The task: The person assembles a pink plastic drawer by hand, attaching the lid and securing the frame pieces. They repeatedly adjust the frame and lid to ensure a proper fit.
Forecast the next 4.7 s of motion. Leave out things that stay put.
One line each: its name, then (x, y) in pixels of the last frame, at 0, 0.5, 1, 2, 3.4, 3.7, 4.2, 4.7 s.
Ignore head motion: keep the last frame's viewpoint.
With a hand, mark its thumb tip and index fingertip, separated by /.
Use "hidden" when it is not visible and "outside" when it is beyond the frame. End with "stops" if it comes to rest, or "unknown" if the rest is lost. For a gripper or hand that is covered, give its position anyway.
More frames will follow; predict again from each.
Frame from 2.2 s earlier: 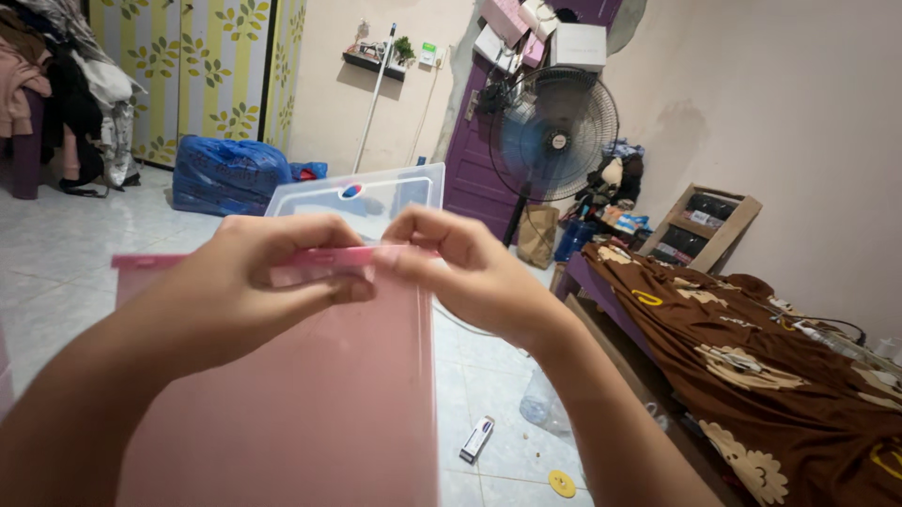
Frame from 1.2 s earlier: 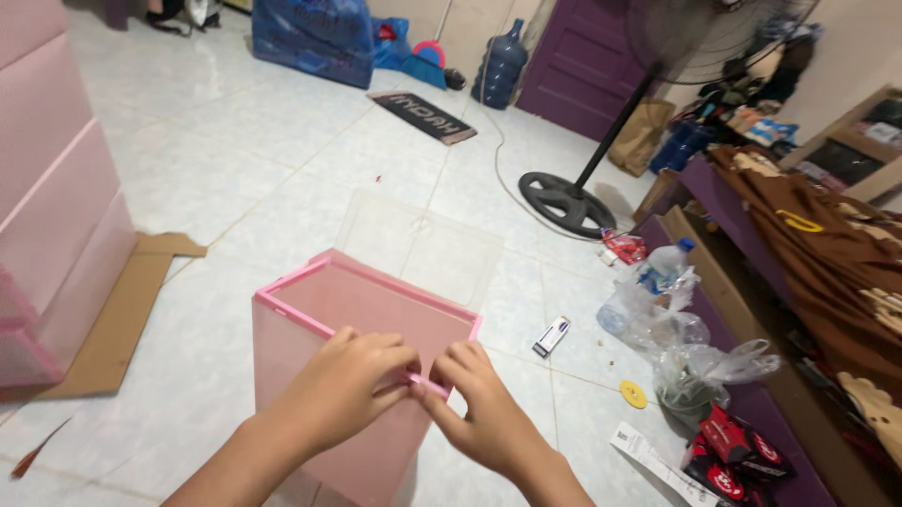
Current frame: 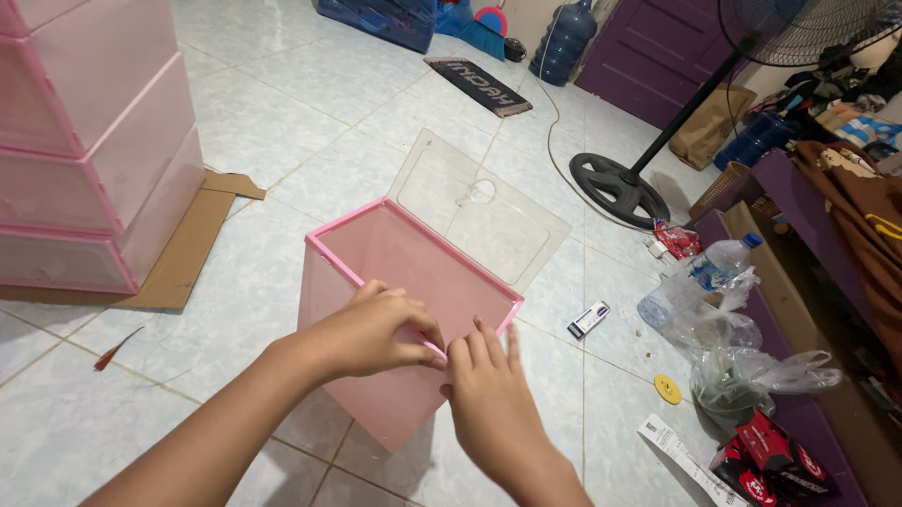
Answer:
pink plastic drawer box with clear hinged lid: (411, 300) (421, 297) (410, 297) (430, 293) (411, 316) (411, 317) (411, 328) (411, 328)
left hand: (439, 368)/(430, 355) (394, 332)/(380, 318) (328, 309)/(337, 275) (362, 292)/(328, 291) (340, 276)/(339, 285) (320, 273)/(332, 267) (299, 273)/(329, 275) (351, 319)/(341, 265)
right hand: (449, 387)/(451, 351) (477, 380)/(472, 343) (479, 370)/(472, 336) (386, 334)/(392, 332) (401, 336)/(398, 337) (346, 339)/(358, 341) (343, 365)/(360, 330) (356, 368)/(363, 329)

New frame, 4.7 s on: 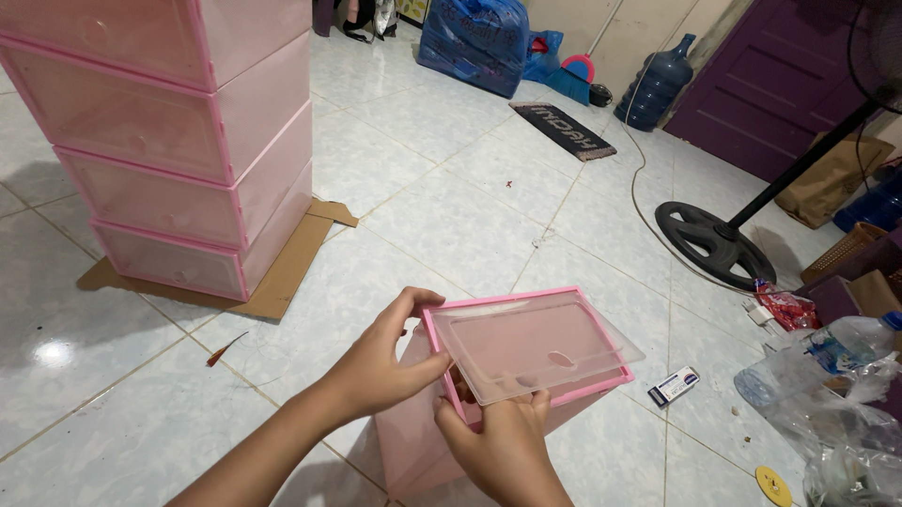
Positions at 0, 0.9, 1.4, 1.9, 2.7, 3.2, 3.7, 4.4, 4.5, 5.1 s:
pink plastic drawer box with clear hinged lid: (500, 377) (495, 356) (518, 340) (517, 337) (517, 338) (512, 341) (513, 342) (514, 352) (517, 357) (521, 362)
left hand: (445, 360)/(439, 305) (405, 349)/(423, 318) (487, 408)/(501, 372) (483, 395)/(489, 357) (515, 440)/(532, 407) (509, 418)/(505, 405) (494, 399)/(493, 397) (498, 432)/(499, 410) (485, 451)/(502, 422) (497, 457)/(504, 428)
right hand: (443, 409)/(451, 370) (444, 411)/(454, 381) (503, 433)/(522, 399) (528, 441)/(537, 395) (516, 449)/(542, 382) (521, 444)/(527, 401) (524, 444)/(538, 407) (504, 462)/(531, 419) (497, 469)/(530, 426) (527, 450)/(532, 419)

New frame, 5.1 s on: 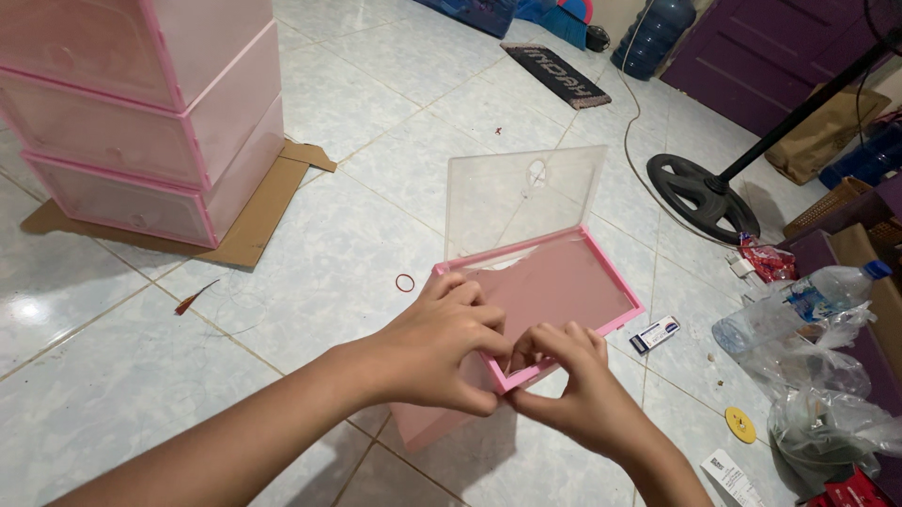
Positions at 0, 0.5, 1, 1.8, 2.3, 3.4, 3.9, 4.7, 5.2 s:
pink plastic drawer box with clear hinged lid: (510, 310) (521, 310) (514, 308) (521, 312) (523, 314) (505, 316) (465, 307) (451, 295) (454, 293)
left hand: (483, 405)/(490, 377) (485, 389)/(485, 350) (476, 408)/(469, 344) (446, 389)/(455, 334) (476, 391)/(465, 364) (497, 419)/(473, 366) (497, 336)/(479, 322) (482, 380)/(456, 363) (468, 407)/(496, 371)
right hand: (514, 399)/(520, 367) (501, 386)/(501, 378) (484, 395)/(492, 391) (483, 395)/(496, 367) (525, 399)/(551, 362) (491, 417)/(504, 350) (503, 394)/(521, 378) (482, 399)/(508, 350) (554, 386)/(587, 349)

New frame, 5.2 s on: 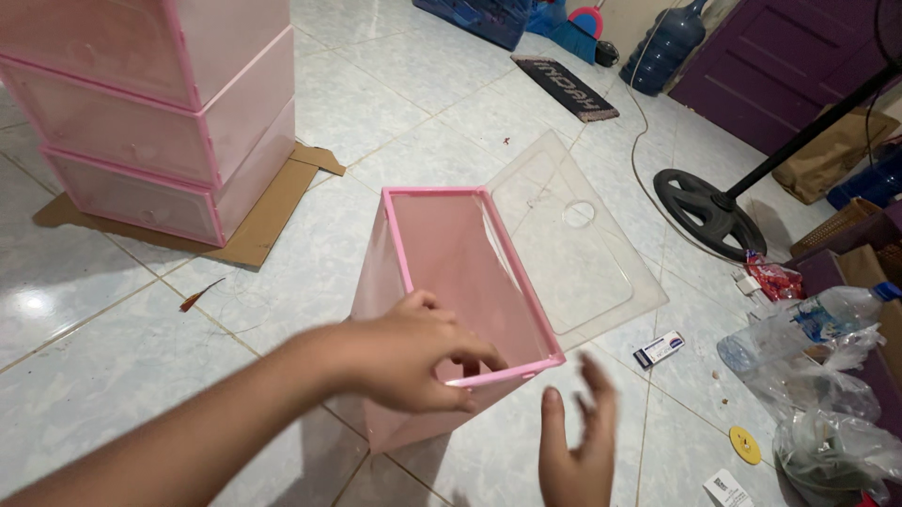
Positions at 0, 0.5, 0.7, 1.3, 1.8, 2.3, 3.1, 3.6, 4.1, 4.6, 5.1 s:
left hand: (470, 413)/(497, 378) (533, 386)/(512, 387) (524, 390)/(496, 392) (515, 404)/(486, 387) (507, 409)/(485, 385) (496, 415)/(480, 395) (505, 406)/(489, 398) (510, 405)/(482, 396) (505, 409)/(476, 402) (490, 424)/(466, 397) (457, 405)/(457, 398)
right hand: (555, 395)/(589, 358) (513, 417)/(529, 384) (510, 418)/(514, 395) (516, 412)/(517, 398) (506, 416)/(511, 401) (500, 420)/(506, 397) (502, 418)/(510, 395) (505, 418)/(511, 396) (512, 423)/(515, 407) (514, 374)/(505, 407) (514, 369)/(508, 395)

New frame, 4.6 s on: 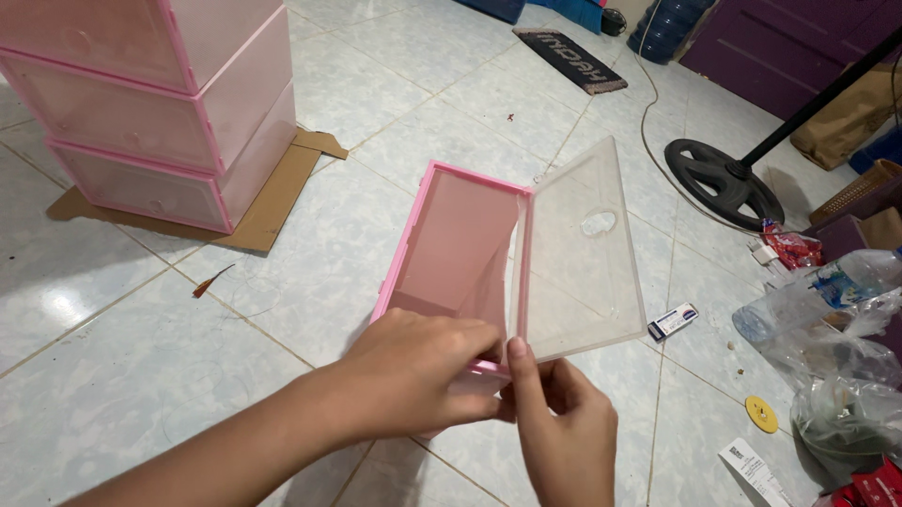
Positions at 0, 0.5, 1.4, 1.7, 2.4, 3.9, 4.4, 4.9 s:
pink plastic drawer box with clear hinged lid: (462, 284) (461, 286) (455, 283) (453, 277) (456, 284) (501, 299) (486, 295) (482, 307)
left hand: (495, 399)/(471, 373) (462, 381)/(462, 375) (513, 385)/(495, 373) (509, 370)/(483, 371) (515, 383)/(491, 379) (433, 394)/(464, 336) (447, 379)/(439, 343) (416, 389)/(440, 277)
right hand: (520, 351)/(512, 384) (520, 345)/(515, 372) (501, 405)/(507, 378) (508, 394)/(511, 365) (517, 399)/(515, 373) (595, 358)/(587, 377) (581, 362)/(612, 352) (443, 407)/(475, 390)

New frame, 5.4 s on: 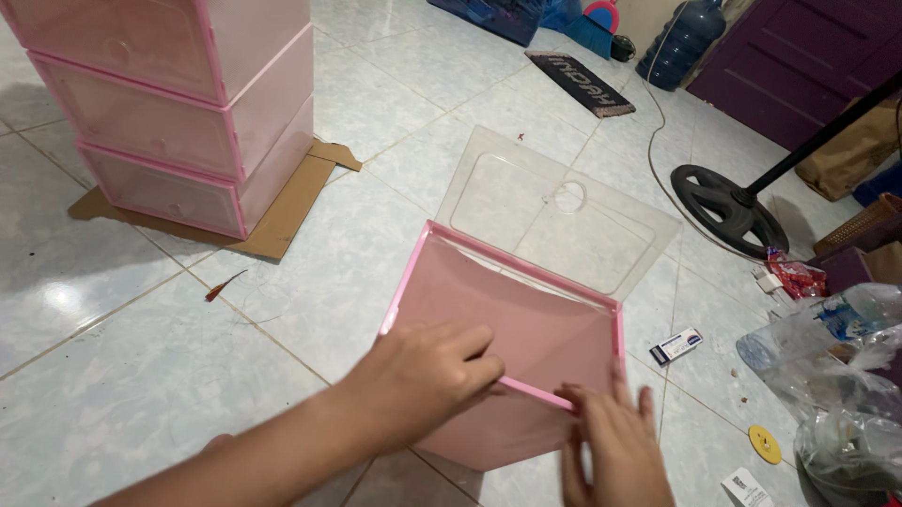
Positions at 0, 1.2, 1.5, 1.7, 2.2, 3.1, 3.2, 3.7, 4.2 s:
pink plastic drawer box with clear hinged lid: (510, 335) (525, 342) (529, 351) (531, 347) (521, 340) (513, 332) stops
left hand: (494, 395)/(474, 378) (445, 409)/(452, 330) (473, 298)/(453, 264) (492, 299)/(471, 258) (463, 272)/(466, 257) (455, 258)/(448, 246) (456, 257)/(449, 244) (451, 253)/(450, 232) (431, 256)/(426, 239)
right hand: (565, 427)/(554, 380) (468, 381)/(470, 388) (461, 383)/(465, 399) (523, 365)/(532, 332) (575, 281)/(610, 254) (593, 295)/(605, 285) (597, 299)/(605, 285) stops

